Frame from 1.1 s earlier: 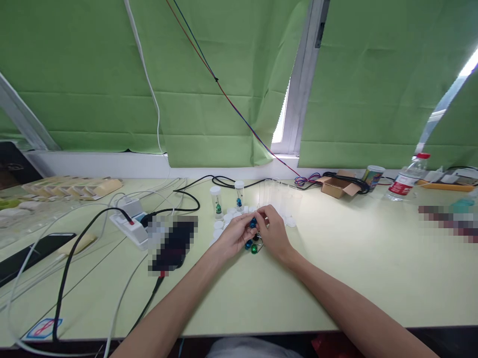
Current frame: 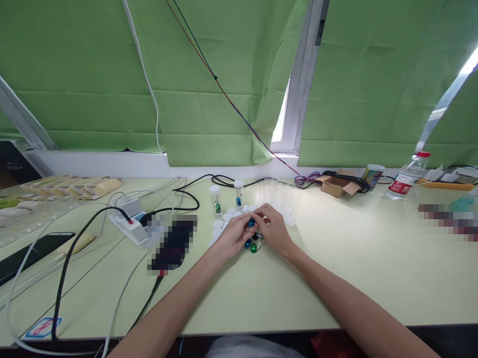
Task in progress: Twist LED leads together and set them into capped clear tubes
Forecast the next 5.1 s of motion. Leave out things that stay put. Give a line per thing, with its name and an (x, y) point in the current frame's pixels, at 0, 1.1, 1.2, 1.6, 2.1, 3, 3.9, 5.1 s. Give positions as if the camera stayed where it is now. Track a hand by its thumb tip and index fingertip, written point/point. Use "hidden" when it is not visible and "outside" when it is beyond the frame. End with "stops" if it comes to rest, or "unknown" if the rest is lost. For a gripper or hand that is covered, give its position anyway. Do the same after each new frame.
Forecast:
left hand: (256, 214)/(257, 217) (256, 214)/(257, 217) (256, 213)/(257, 217) (255, 212)/(256, 216) (252, 210)/(253, 214) (252, 208)/(252, 214) (249, 203)/(249, 205) (251, 207)/(251, 211)
right hand: (255, 214)/(250, 219) (256, 214)/(251, 220) (256, 214)/(251, 219) (257, 212)/(253, 218) (263, 207)/(259, 213) (261, 208)/(258, 214) (261, 209)/(259, 215) (252, 230)/(249, 234)

